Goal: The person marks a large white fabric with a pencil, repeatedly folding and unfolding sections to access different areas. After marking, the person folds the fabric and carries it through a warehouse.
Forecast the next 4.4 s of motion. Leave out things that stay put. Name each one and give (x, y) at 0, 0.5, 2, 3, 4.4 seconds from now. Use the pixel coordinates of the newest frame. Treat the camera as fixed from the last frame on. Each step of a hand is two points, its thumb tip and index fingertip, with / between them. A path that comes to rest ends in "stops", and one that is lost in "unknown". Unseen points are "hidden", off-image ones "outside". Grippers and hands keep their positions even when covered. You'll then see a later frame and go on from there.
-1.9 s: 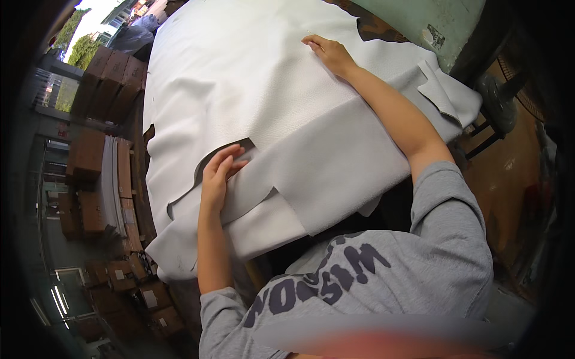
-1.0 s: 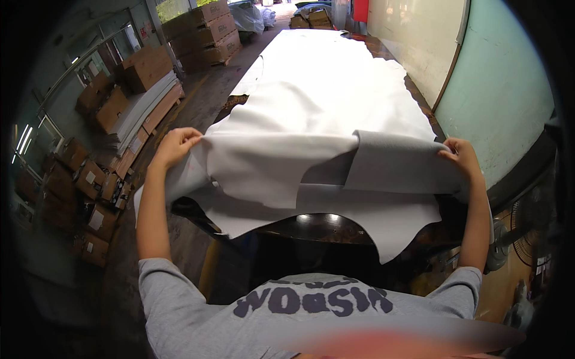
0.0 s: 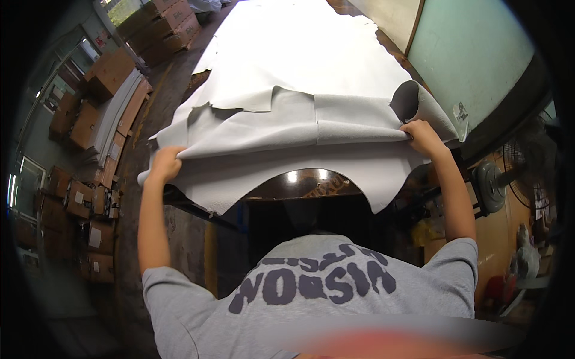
large white leather sheet: (301, 94) (320, 132) (289, 95) (295, 89) (311, 98)
thin gold marking pen: (406, 128) (426, 138) (337, 50) (343, 47) (406, 79)
left hand: (174, 161)/(186, 150) (134, 177)/(138, 168) (322, 153)/(316, 154) (321, 155)/(314, 154) (318, 157)/(317, 154)
right hand: (411, 138)/(402, 133) (418, 165)/(419, 150) (330, 48)/(331, 57) (337, 46)/(334, 53) (399, 77)/(398, 84)

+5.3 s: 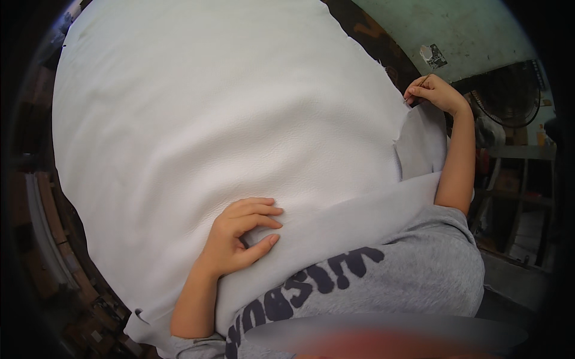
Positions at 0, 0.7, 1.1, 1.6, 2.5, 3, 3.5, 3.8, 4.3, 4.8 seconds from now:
large white leather sheet: (225, 135) (210, 133) (210, 132) (212, 132) (194, 142) (185, 162) (186, 166) stops
thin gold marking pen: (419, 87) (357, 23) (362, 30) (355, 29) (289, 1) (190, 57) (199, 37) (202, 40) (202, 54) (210, 31)
right hand: (407, 89)/(406, 97) (345, 21)/(344, 29) (351, 31)/(347, 38) (344, 33)/(342, 39) outside (184, 55)/(183, 71) (186, 42)/(192, 52) (186, 43)/(189, 52) (189, 62)/(197, 62) (195, 28)/(195, 45)

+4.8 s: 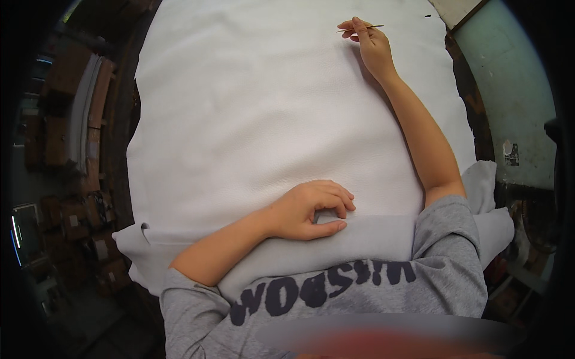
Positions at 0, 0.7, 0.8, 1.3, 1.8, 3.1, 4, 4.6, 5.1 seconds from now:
large white leather sheet: (287, 126) (297, 138) (295, 154) (317, 151) (297, 152) hidden (298, 146) hidden hidden
thin gold marking pen: (361, 29) (321, 90) (293, 116) (390, 66) (358, 89) (328, 96) (385, 77) (376, 79) (382, 52)
left hand: (341, 226)/(341, 221) (338, 227)/(340, 221) (337, 226)/(338, 222) (319, 169)/(316, 129) (249, 113)/(223, 82) unknown
right hand: (352, 18)/(340, 31) (312, 89)/(291, 99) (289, 113)/(274, 128) (377, 66)/(369, 66) (345, 96)/(343, 101) (314, 104)/(316, 106) (370, 79)/(367, 85) (365, 84)/(362, 88) (372, 46)/(363, 47)

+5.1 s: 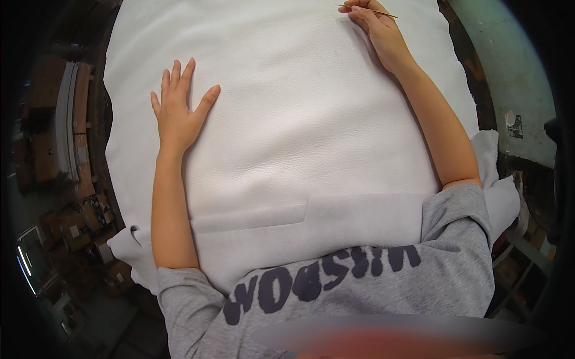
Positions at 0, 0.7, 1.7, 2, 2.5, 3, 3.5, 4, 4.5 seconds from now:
large white leather sheet: hidden hidden (289, 124) (287, 119) (285, 122) (263, 135) (255, 154) (243, 143) (237, 140)
thin gold marking pen: (368, 11) (389, 36) (373, 54) (384, 52) (376, 58) (320, 67) (224, 116) (191, 106) (272, 67)
right hand: (356, 5)/(345, 6) (374, 36)/(366, 39) (359, 61)/(355, 65) (372, 57)/(369, 64) (366, 64)/(362, 70) (307, 78)/(302, 80) (221, 127)/(217, 127) (184, 117)/(183, 116) (267, 74)/(263, 73)

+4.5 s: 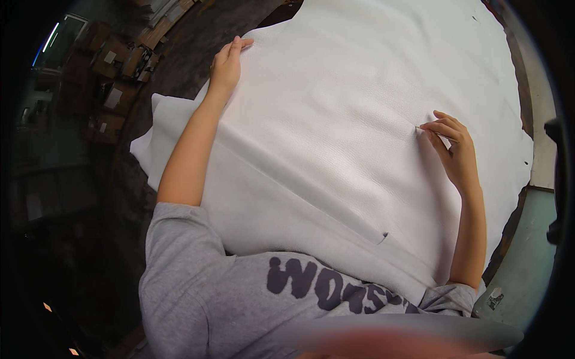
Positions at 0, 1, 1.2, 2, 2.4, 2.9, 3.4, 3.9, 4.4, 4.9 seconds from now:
large white leather sheet: (350, 139) (359, 136) (354, 142) (357, 140) (361, 143) (373, 173) (363, 175) (359, 173) (356, 182) (362, 178)
thin gold marking pen: (434, 131) (358, 21) (339, 28) (354, 44) (482, 111) (480, 236) (474, 255) (487, 281) (437, 252) (438, 268)
left hand: (236, 38)/(250, 42) (261, 43)/(271, 48) (260, 44)/(270, 48) (258, 44)/(269, 49) (260, 49)/(264, 57) (242, 45)/(243, 52) (239, 45)/(239, 50) (236, 45)/(236, 41) (243, 43)/(243, 48) (245, 47)/(246, 53)
right hand: (428, 130)/(425, 126) (348, 17)/(341, 22) (330, 27)/(329, 30) (343, 39)/(342, 50) (482, 101)/(469, 96) (478, 230)/(476, 223) (473, 248)/(471, 241) (488, 272)/(489, 267) (428, 249)/(426, 248) (432, 264)/(434, 262)

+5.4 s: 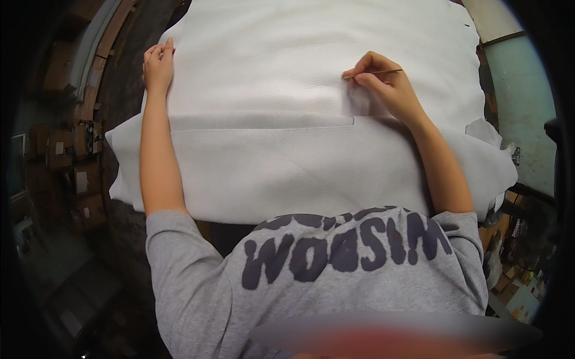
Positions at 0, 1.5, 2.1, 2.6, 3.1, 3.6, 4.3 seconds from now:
large white leather sheet: (310, 85) (363, 76) (313, 56) (341, 89) (350, 103) (336, 118) (334, 98)
thin gold marking pen: (375, 74) (461, 176) (468, 123) (470, 169) (470, 131) (508, 193) (449, 127)
left hand: (169, 42)/(170, 50) (234, 167)/(238, 148) (290, 165)/(279, 115) (256, 182)/(263, 163) (299, 134)/(282, 111) (369, 220)/(384, 215) (368, 192)/(390, 173)
right hand: (359, 75)/(355, 78) (449, 171)/(454, 165) (435, 151)/(456, 109) (452, 172)/(464, 161) (454, 121)/(462, 113) (500, 187)/(498, 166) (441, 129)/(439, 129)

